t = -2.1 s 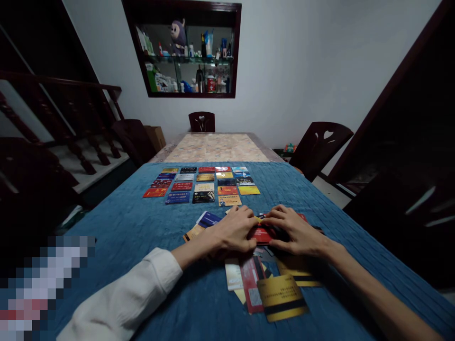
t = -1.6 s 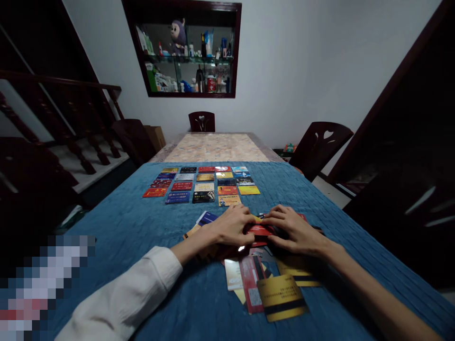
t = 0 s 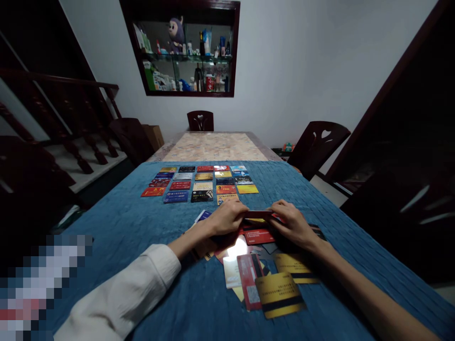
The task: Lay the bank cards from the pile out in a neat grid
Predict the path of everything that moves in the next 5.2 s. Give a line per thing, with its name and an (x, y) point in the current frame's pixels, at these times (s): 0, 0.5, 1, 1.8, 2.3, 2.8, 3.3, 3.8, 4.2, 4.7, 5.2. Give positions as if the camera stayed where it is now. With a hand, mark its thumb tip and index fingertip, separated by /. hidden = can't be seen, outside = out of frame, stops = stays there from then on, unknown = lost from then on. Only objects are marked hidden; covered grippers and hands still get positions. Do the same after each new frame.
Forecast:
red bank card: (259, 213) (257, 207) (251, 205) (250, 210) (247, 211) (247, 207) (247, 207) (248, 207) (248, 206) (245, 206) (231, 201)
left hand: (241, 216)/(247, 219) (243, 215)/(249, 217) (250, 210)/(252, 207) (241, 212)/(246, 214) (236, 212)/(239, 216) (234, 209)/(239, 211) (234, 209)/(239, 210) (236, 210)/(244, 201) (236, 212)/(243, 199) (238, 212)/(241, 197) (220, 206)/(226, 192)
right hand: (269, 216)/(264, 216) (266, 205)/(262, 205) (260, 206)/(250, 203) (258, 207)/(252, 202) (260, 208)/(254, 205) (257, 211)/(252, 201) (259, 210)/(253, 200) (258, 211)/(253, 199) (258, 210)/(253, 198) (252, 211)/(249, 198) (237, 207)/(235, 194)

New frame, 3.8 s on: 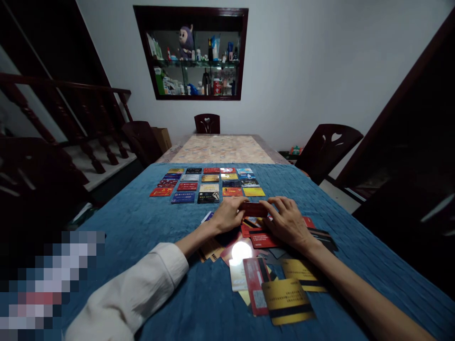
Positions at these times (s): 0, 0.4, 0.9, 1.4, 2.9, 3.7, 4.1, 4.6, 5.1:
red bank card: (255, 209) (254, 208) (251, 208) (235, 202) (186, 184) stops
left hand: (242, 212)/(250, 203) (242, 214)/(250, 201) (244, 214)/(248, 199) (227, 207)/(233, 194) (180, 191)/(186, 184) (179, 192)/(182, 191) (178, 192)/(182, 192) (181, 188)/(183, 188) (203, 186)/(204, 191)
right hand: (265, 214)/(259, 202) (265, 213)/(259, 201) (259, 214)/(256, 201) (244, 209)/(242, 196) (195, 190)/(197, 186) (196, 191)/(196, 189) (196, 191)/(196, 190) (201, 188)/(198, 184) (226, 187)/(225, 189)

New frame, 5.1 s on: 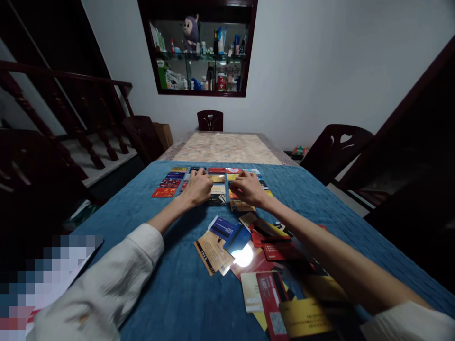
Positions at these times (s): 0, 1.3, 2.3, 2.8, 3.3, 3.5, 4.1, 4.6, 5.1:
left hand: (210, 188)/(210, 193) (262, 231)/(262, 228) (258, 217)/(259, 220) (258, 214)/(261, 217) (256, 227)/(261, 231) (254, 235)/(260, 236) (256, 240)/(255, 232) (257, 244)/(261, 226) (258, 244)/(261, 226)
right hand: (234, 189)/(232, 191) (271, 225)/(269, 222) (271, 225)/(267, 219) (276, 219)/(272, 216) (277, 232)/(271, 230) (276, 240)/(272, 234) (277, 243)/(274, 237) (279, 241)/(271, 229) (276, 242)/(269, 225)

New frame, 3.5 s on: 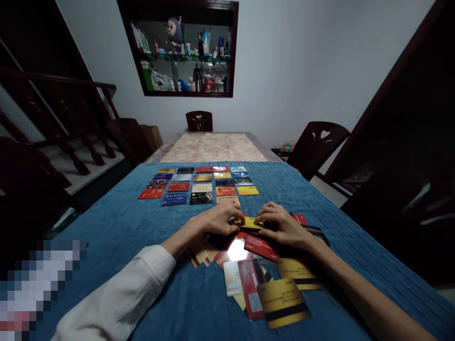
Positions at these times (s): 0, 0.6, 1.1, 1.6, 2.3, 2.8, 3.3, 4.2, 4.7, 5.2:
yellow bank card: (250, 223) (249, 225) (249, 224) (249, 224) (251, 220) (250, 210) (249, 192) stops
left hand: (237, 228)/(242, 229) (239, 233)/(239, 226) (240, 237)/(245, 220) (241, 236)/(245, 219) (241, 229)/(244, 216) (240, 218)/(241, 209) (243, 200)/(240, 196) (242, 195)/(239, 195) stops
right hand: (257, 231)/(254, 226) (258, 233)/(255, 229) (260, 232)/(253, 222) (258, 233)/(252, 218) (259, 229)/(255, 214) (258, 217)/(253, 204) (256, 199)/(253, 191) (254, 194)/(252, 189) stops

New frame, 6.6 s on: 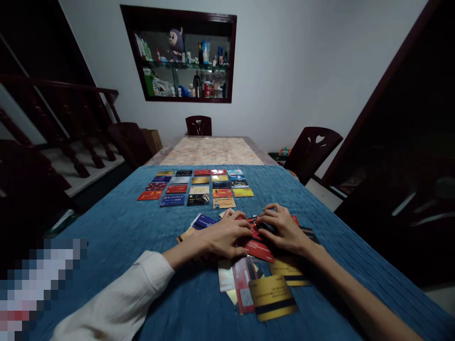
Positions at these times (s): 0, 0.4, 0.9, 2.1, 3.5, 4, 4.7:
red bank card: (257, 248) (256, 244) (250, 235) (251, 220) (248, 221) (248, 221) (249, 217)
left hand: (247, 256)/(254, 245) (248, 248)/(254, 240) (244, 239)/(246, 233) (241, 219)/(244, 225) (246, 224)/(250, 224) (240, 219)/(244, 220) (238, 215)/(243, 214)
right hand: (258, 229)/(254, 225) (258, 235)/(253, 231) (259, 247)/(252, 235) (261, 227)/(258, 222) (255, 222)/(251, 221) (257, 225)/(250, 215) (261, 220)/(254, 210)

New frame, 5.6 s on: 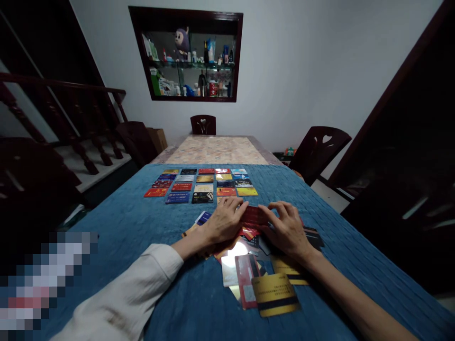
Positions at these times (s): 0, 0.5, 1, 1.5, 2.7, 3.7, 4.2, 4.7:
red bank card: (254, 216) (248, 216) (226, 201) (202, 190) (182, 187) stops
left hand: (241, 218)/(250, 204) (237, 216)/(243, 202) (212, 208)/(221, 195) (192, 198)/(197, 189) (173, 193)/(177, 190) (173, 193)/(178, 192) (171, 192)/(176, 192) (177, 197)/(182, 195)
right hand: (262, 221)/(258, 206) (262, 219)/(254, 205) (234, 208)/(232, 194) (212, 197)/(209, 186) (191, 191)/(190, 189) (190, 191)/(190, 190) (191, 190)/(189, 186) (202, 199)/(201, 196)

